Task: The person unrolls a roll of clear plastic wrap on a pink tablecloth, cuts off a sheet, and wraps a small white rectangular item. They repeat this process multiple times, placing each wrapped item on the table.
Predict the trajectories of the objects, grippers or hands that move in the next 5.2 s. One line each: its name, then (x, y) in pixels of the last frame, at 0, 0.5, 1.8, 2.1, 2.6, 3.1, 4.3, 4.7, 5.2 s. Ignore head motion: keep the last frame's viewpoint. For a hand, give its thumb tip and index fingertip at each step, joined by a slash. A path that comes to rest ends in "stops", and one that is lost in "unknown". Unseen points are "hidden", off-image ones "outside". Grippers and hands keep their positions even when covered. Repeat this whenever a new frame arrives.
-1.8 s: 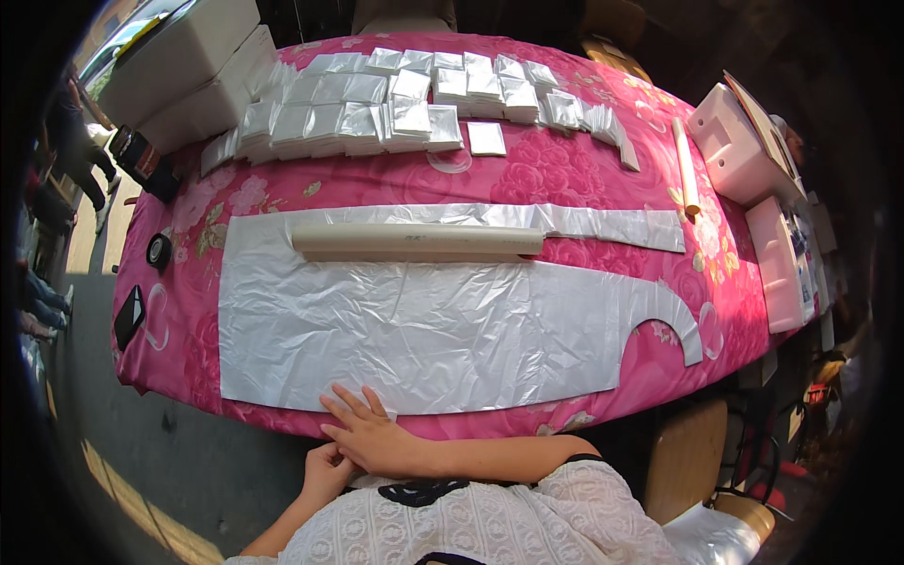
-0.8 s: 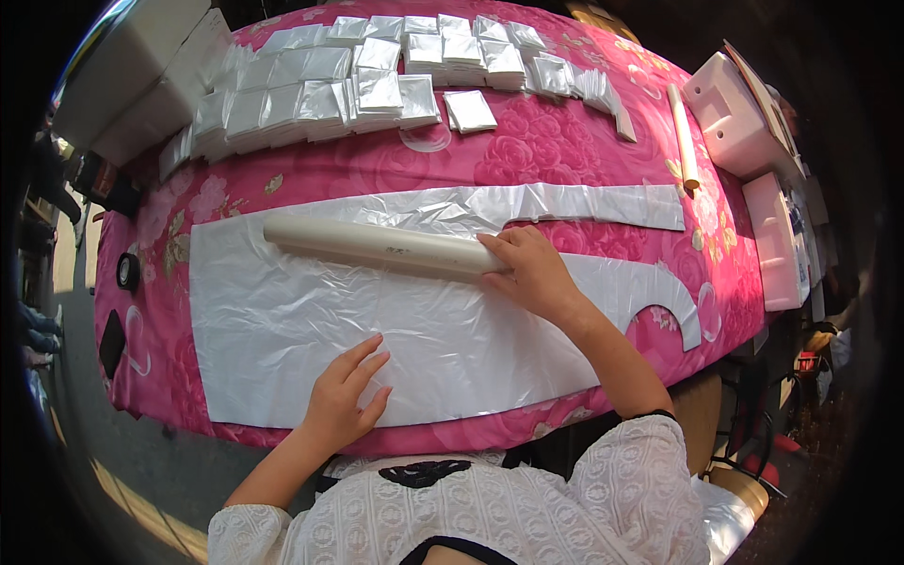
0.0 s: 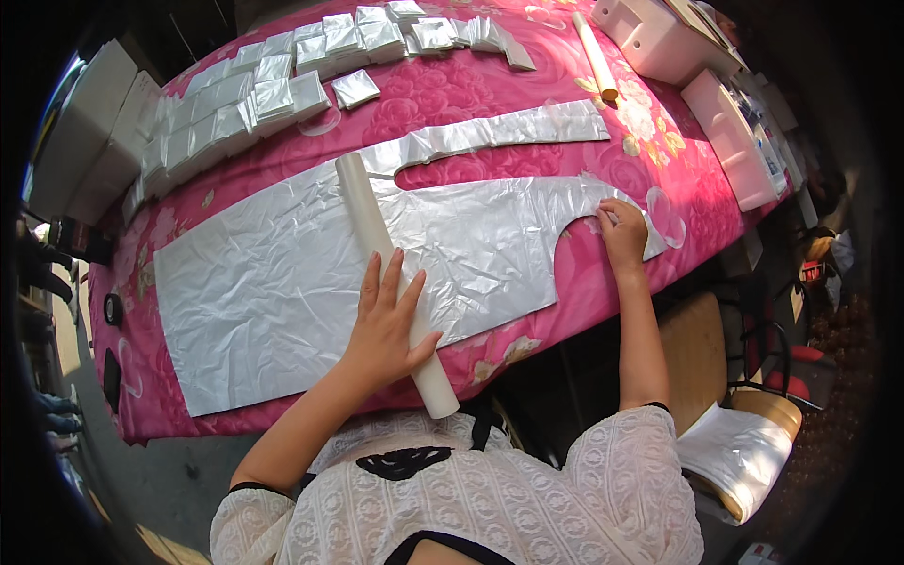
white plastic pipe: (394, 282) (385, 282) (399, 283) (399, 283) (399, 283) (367, 300) (211, 315) (303, 306) (315, 366)
translucent white plastic apron: (381, 261) (356, 296) (363, 262) (359, 254) (329, 271) (360, 261) (215, 279) (308, 270) (322, 342)
left hand: (432, 334)/(419, 273) (260, 338)/(266, 335) (392, 317)/(378, 268) (394, 316)/(378, 268) (402, 306)/(379, 263) (318, 335)/(265, 281) (241, 431)/(264, 394) (308, 411)/(328, 386) (285, 437)/(328, 433)
right hand: (598, 211)/(601, 206) (394, 399)/(404, 365) (428, 115)/(404, 128) (388, 77)/(364, 66) (214, 385)/(204, 339) (382, 352)/(350, 303) (167, 303)/(183, 273) (265, 306)/(276, 279) (341, 186)/(344, 184)

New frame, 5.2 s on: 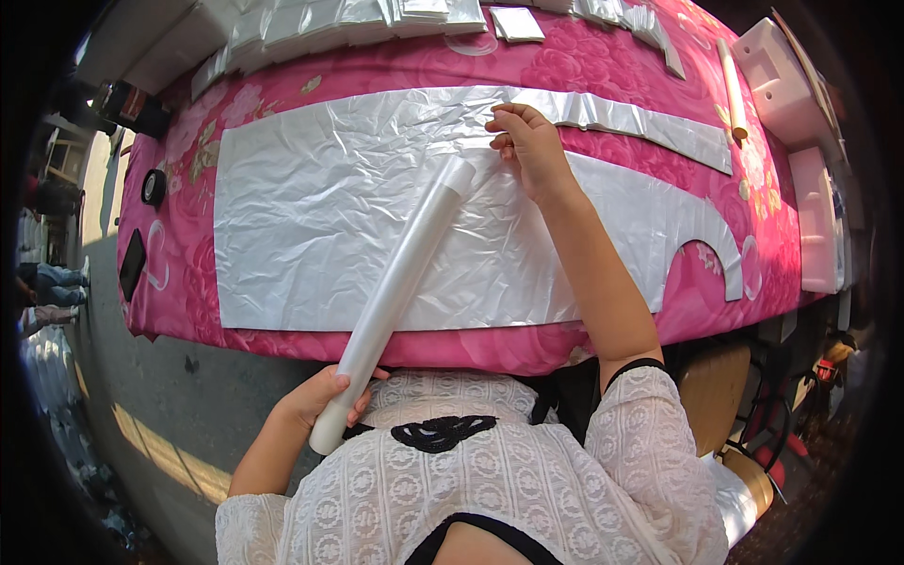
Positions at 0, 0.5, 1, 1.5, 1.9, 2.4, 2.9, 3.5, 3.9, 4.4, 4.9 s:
white plastic pipe: (394, 301) (381, 326) (445, 327) (441, 254) (445, 259) (469, 267) (433, 126) stops
translucent white plastic apron: (407, 275) (422, 249) (456, 212) (440, 212) (435, 216) (430, 231) (432, 248) (433, 273) (432, 235) (436, 220) (431, 279)
left hand: (345, 377)/(385, 376) (332, 407)/(371, 397) (339, 372)/(343, 330) (439, 365)/(443, 294) (454, 376)/(454, 303) (435, 367)/(452, 311) (417, 369)/(443, 341) (418, 319)/(420, 260) (433, 289)/(420, 227) (411, 262)/(426, 217) (419, 308)/(424, 265)
right hand: (492, 118)/(489, 117) (485, 137)/(489, 148) (495, 105)/(497, 113) (457, 107)/(461, 109) (469, 273)/(450, 236) (506, 268)/(484, 235) (453, 146)/(426, 116) (460, 286)/(439, 266) (444, 238)/(456, 248) (461, 231)/(440, 203) (459, 279)/(447, 268)

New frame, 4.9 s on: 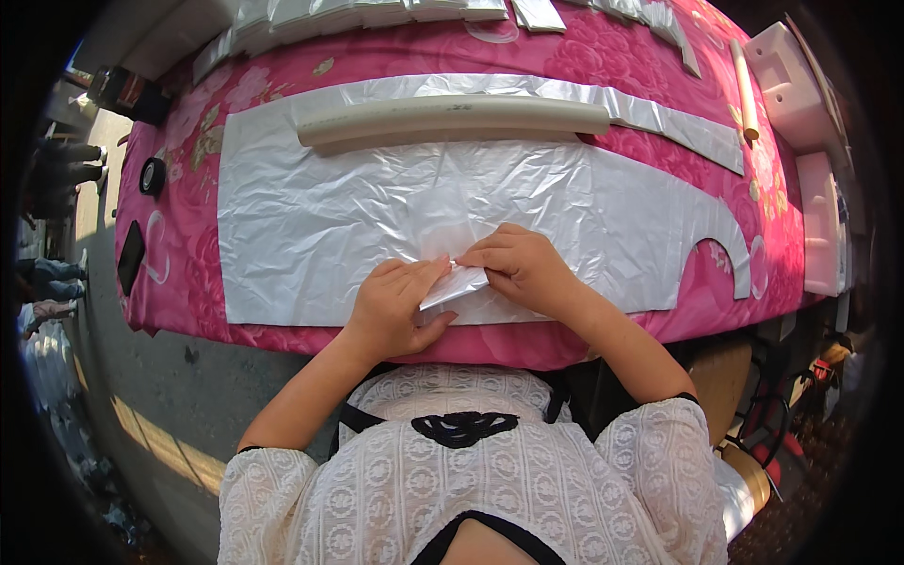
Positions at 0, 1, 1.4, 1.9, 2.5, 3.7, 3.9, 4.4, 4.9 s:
white plastic pipe: (455, 116) (455, 116) (455, 116) (455, 116) (455, 116) (562, 248) (564, 239) (557, 249) (554, 252)
translucent white plastic apron: (451, 271) (456, 257) (428, 327) (477, 233) (547, 13) stops
translucent white plastic apron: (424, 191) (424, 191) (424, 191) (424, 191) (424, 191) (607, 239) (538, 233) (470, 203) (514, 200)
left hand: (439, 302)/(446, 257) (485, 268)/(433, 187) (418, 357)/(430, 295) (401, 330)/(382, 261) (412, 303)/(401, 244) (584, 307)/(579, 250) (471, 274)/(473, 276) (269, 220)/(272, 195) (528, 250)/(529, 194)
right hand: (480, 271)/(468, 260) (465, 244)/(487, 231) (505, 323)/(503, 305) (499, 240)/(496, 227) (543, 76)/(545, 50) (627, 270)/(636, 262) (500, 383)/(496, 351) (542, 374)/(558, 363) (562, 289)/(571, 313)

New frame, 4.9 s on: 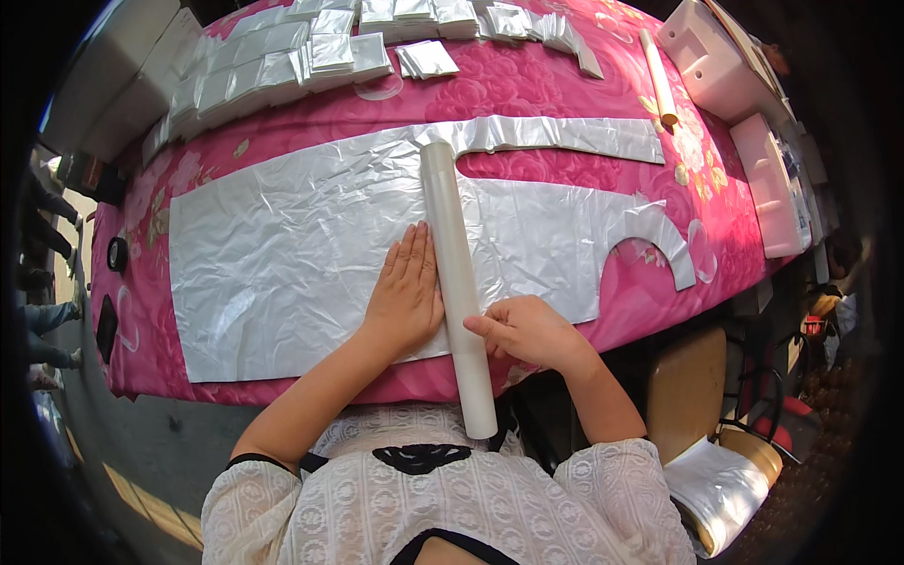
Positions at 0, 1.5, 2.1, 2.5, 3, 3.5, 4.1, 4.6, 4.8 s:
white plastic pipe: (458, 287) (459, 286) (343, 308) (264, 315) (239, 308) (290, 211) (333, 277) (337, 323) (325, 339)
translucent white plastic apron: (395, 247) (368, 247) (338, 254) (261, 269) (237, 262) (301, 144) (341, 209) (354, 269) (334, 301)
left hand: (435, 289)/(427, 236) (433, 284)/(421, 233) (240, 322)/(226, 269) (235, 413)/(228, 378) (284, 408)/(261, 377) (321, 402)/(339, 332) (332, 409)/(369, 373) (333, 366)/(334, 353) (323, 397)/(320, 388)
right hand: (465, 320)/(489, 341) (341, 337)/(312, 296) (281, 399)/(252, 348) (266, 332)/(243, 299) (213, 294)/(204, 236) (224, 197)/(262, 150) (307, 248)/(303, 220) (326, 260)/(336, 242) (397, 185)/(414, 171)

